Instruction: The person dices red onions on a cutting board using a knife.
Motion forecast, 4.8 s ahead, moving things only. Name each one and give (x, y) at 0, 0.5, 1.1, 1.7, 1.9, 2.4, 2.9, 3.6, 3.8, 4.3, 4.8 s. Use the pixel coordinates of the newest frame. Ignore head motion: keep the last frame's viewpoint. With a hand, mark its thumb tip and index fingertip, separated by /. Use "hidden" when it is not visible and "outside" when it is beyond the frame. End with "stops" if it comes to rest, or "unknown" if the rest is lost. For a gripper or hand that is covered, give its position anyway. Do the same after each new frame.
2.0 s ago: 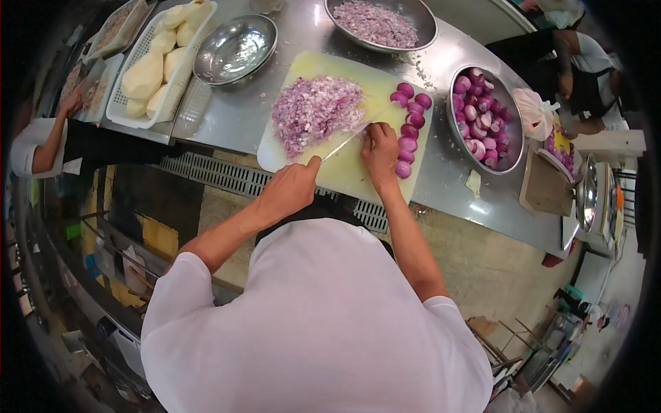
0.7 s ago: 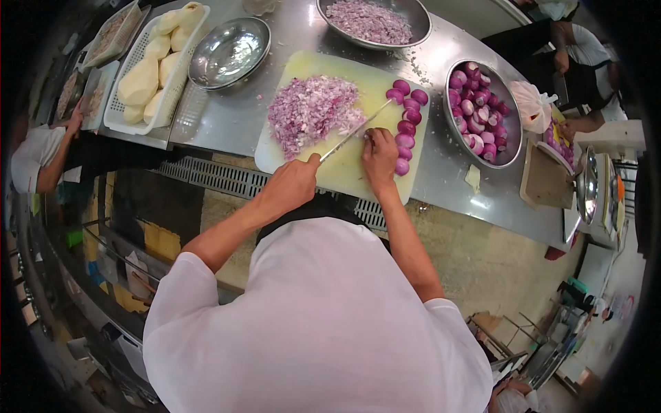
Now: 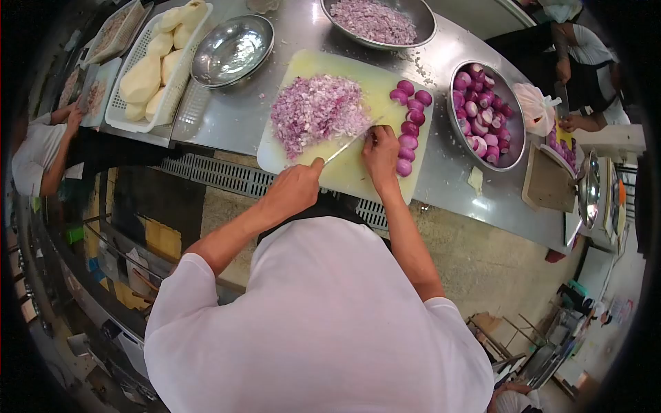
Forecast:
kitchen knife: (348, 144) (342, 134) (349, 142) (350, 145) (349, 145) (349, 146) (349, 143) (348, 144) (328, 122) (340, 137) (346, 139)
red onion half: (403, 167) (403, 167) (403, 167) (403, 167) (403, 167) (403, 167) (403, 167) (387, 167) (363, 145) (356, 133) (359, 136)
left hand: (311, 177)/(312, 171) (305, 166)/(305, 160) (308, 175)/(308, 169) (309, 177)/(309, 171) (309, 176)/(310, 170) (306, 174)/(307, 168) (307, 165)/(307, 159) (309, 173)/(308, 169) (297, 156)/(296, 152) (301, 170)/(303, 164) (302, 171)/(303, 164)
right hand: (372, 135)/(372, 127) (370, 134)/(369, 127) (370, 134)/(369, 127) (372, 136)/(372, 133) (373, 136)/(373, 132) (373, 135)/(373, 132) (376, 139)/(377, 136) (392, 169)/(395, 161) (369, 148)/(371, 143) (362, 131)/(361, 124) (363, 135)/(362, 127)

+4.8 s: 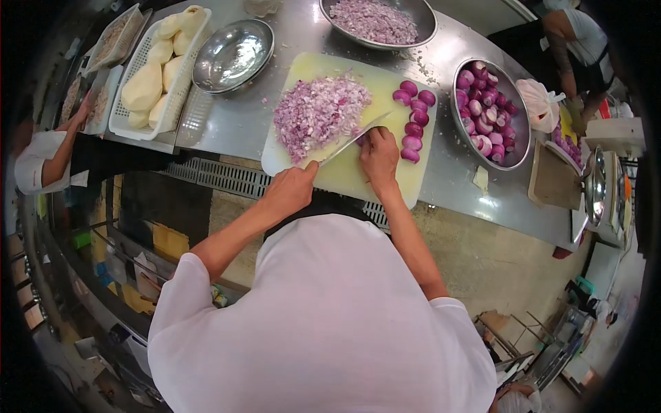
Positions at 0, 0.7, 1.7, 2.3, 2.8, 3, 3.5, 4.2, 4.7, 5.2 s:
red onion half: (362, 138) (364, 140) (363, 138) (363, 139) (361, 138) (367, 141) (370, 142) (371, 144) (372, 142) (378, 147)
left hand: (306, 176)/(307, 169) (308, 180)/(308, 174) (306, 177)/(306, 172) (307, 179)/(307, 175) (303, 174)/(303, 171) (307, 180)/(306, 176) (305, 186)/(306, 182) (303, 181)/(302, 177) stops
right hand: (367, 138)/(366, 129) (371, 142)/(371, 134) (368, 141)/(368, 135) (368, 140)/(367, 134) (371, 143)/(370, 136) (369, 145)/(369, 140) (370, 146)/(371, 142) (373, 147)/(374, 144) (372, 143)/(372, 139) (378, 147)/(378, 146)

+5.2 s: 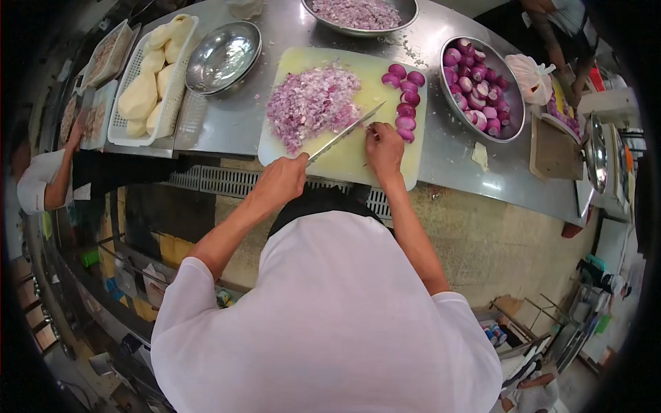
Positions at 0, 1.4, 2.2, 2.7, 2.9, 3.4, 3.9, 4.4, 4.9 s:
kitchen knife: (342, 135) (347, 150) (341, 124) (344, 127) (344, 125) (345, 126) (346, 128) (349, 132) (350, 135)
red onion half: (405, 135) (405, 135) (360, 118) (362, 118) (361, 117) (363, 117) stops
left hand: (298, 166)/(298, 163) (308, 178)/(305, 175) (308, 159)/(309, 154) (307, 166)/(307, 161) (307, 162)/(308, 156) (307, 164)/(308, 161) (309, 165)/(308, 161) (323, 166)/(320, 156) (322, 169)/(319, 163)
right hand: (371, 130)/(371, 128) (414, 137)/(416, 129) (368, 118)/(366, 110) (368, 120)/(368, 114) (369, 120)/(368, 113) (369, 122)/(368, 115) (370, 123)/(369, 115) stops

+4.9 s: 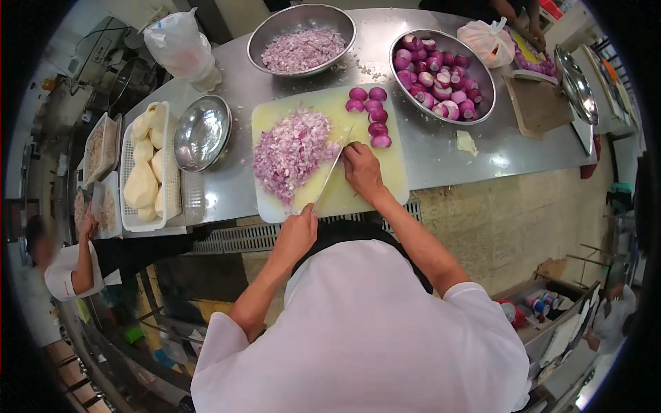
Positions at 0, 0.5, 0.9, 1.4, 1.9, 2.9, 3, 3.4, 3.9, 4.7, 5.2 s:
red onion half: (381, 141) (381, 141) (381, 141) (381, 141) (381, 141) (381, 141) (381, 141) (381, 141) (381, 141) (340, 155) (341, 151)
left hand: (314, 213)/(311, 207) (313, 213)/(311, 208) (314, 213)/(312, 211) (315, 213)/(311, 214) (308, 210)/(304, 213) (306, 207)/(302, 214) (304, 208)/(299, 215) (308, 210)/(305, 217) (311, 211)/(307, 219) (306, 204)/(303, 211) (308, 209)/(305, 214)

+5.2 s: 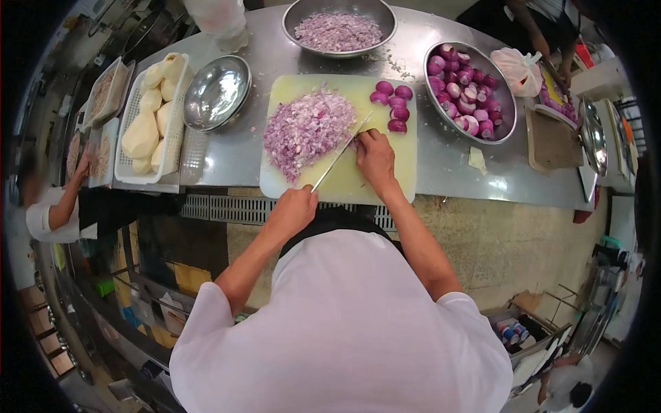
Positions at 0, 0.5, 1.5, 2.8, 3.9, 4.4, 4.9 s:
right hand: (362, 142)/(359, 135) (364, 144)/(362, 138) (366, 147)/(365, 142) stops

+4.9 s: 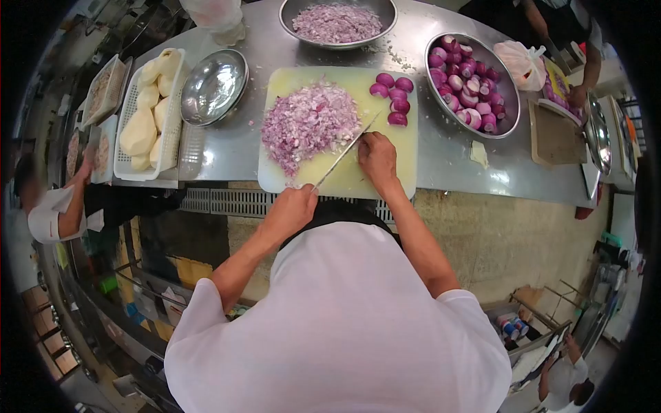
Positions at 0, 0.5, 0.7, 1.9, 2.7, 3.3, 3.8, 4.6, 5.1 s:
red onion half: (398, 120) (398, 120) (398, 120) (359, 131) (361, 132) (358, 130) (363, 133) (364, 138) (369, 139)
right hand: (364, 141)/(364, 140) (403, 131)/(400, 127) (416, 122)/(415, 114) (364, 133)/(363, 127) (370, 136)/(370, 132) (368, 136)/(366, 132) (367, 135)/(365, 133) (368, 138)/(368, 135) (372, 141)/(371, 138)

